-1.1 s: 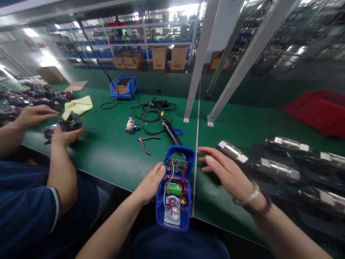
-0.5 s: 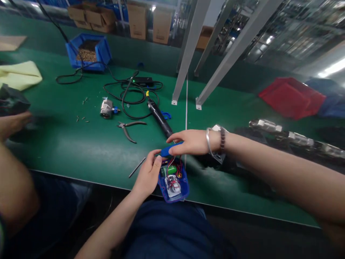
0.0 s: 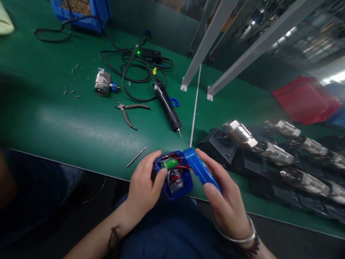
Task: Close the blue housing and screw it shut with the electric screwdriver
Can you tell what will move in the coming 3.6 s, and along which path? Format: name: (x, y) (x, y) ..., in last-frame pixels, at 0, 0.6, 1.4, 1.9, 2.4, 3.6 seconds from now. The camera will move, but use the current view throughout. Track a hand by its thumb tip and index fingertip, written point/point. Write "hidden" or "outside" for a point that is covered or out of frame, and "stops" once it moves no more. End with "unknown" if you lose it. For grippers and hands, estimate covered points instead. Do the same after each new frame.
blue plastic housing: (181, 174) (184, 175) (183, 178) (180, 177) (179, 178) (178, 181)
left hand: (163, 168)/(161, 155) (165, 173)/(164, 161) (166, 175)/(162, 162) (155, 178)/(154, 161) (155, 177)/(155, 161) (176, 206)/(157, 157)
right hand: (202, 183)/(198, 156) (190, 193)/(200, 163) (175, 188)/(185, 164) (169, 187)/(177, 164) (167, 190)/(174, 166) (182, 204)/(198, 157)

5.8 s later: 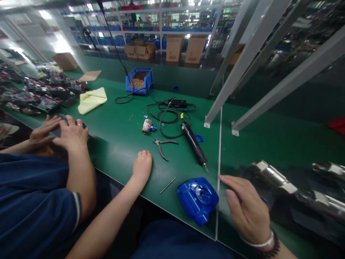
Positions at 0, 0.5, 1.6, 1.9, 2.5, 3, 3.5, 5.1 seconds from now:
left hand: (146, 157)/(150, 156) (161, 157)/(162, 156) (173, 178)/(168, 174) (171, 185)/(169, 181) (182, 196)/(181, 197) (157, 164)/(160, 162) (157, 174)/(158, 176) (169, 188)/(166, 188)
right hand: (227, 192)/(219, 181) (198, 173)/(192, 170) (214, 174)/(210, 174) (207, 175)/(205, 178) (196, 179)/(194, 183) (174, 171)/(170, 170) (167, 168)/(166, 167) (198, 152)/(198, 145)

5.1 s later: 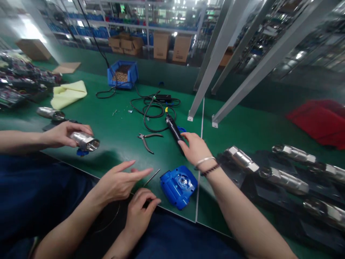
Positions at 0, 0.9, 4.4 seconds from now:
black electric screwdriver: (176, 132) (194, 135) (194, 123)
left hand: (151, 179)/(149, 181) (199, 141)/(199, 131) unknown
right hand: (180, 144)/(180, 137) (184, 132)/(176, 139) (181, 126)/(186, 119)

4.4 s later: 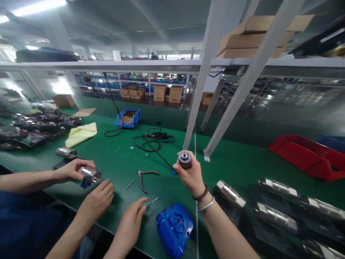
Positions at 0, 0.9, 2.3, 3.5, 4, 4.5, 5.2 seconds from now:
black electric screwdriver: (184, 160) (197, 165) (198, 164) (197, 165) (187, 166) (173, 160) (218, 173)
long metal screwdriver bit: hidden (170, 159) (197, 142) (198, 148) (180, 152) (119, 171) (179, 219)
right hand: (173, 163)/(177, 157) (198, 153)/(191, 156) (197, 157)/(192, 154) (196, 158)/(192, 156) (196, 156)/(189, 159) (188, 162)/(178, 159) (235, 158)/(201, 154)

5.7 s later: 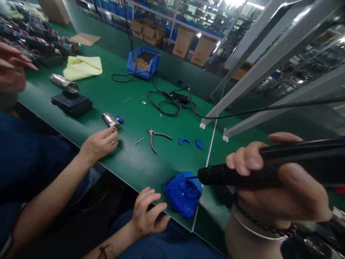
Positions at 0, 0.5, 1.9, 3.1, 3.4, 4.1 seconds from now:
black electric screwdriver: (275, 165) (280, 167) (241, 159) hidden hidden (332, 232)
left hand: (168, 213)/(166, 202) (192, 219)/(181, 186) (188, 214)/(180, 185) stops
right hand: (305, 167)/(277, 137) (246, 175)/(246, 148) (197, 168)/(197, 145) unknown

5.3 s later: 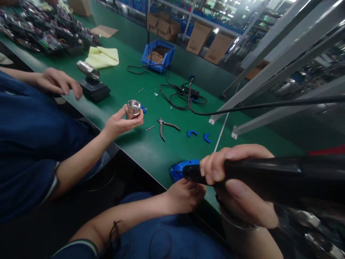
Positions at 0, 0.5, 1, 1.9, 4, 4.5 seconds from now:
blue plastic housing: hidden hidden (181, 172) (189, 178) (196, 168) (197, 200)
black electric screwdriver: (270, 176) (240, 164) (297, 154) (210, 136) stops
right hand: (230, 185)/(230, 160) (195, 172)/(196, 160) (278, 164)/(257, 131) (195, 181)/(189, 151) (187, 188)/(190, 169) (200, 192)/(193, 171)

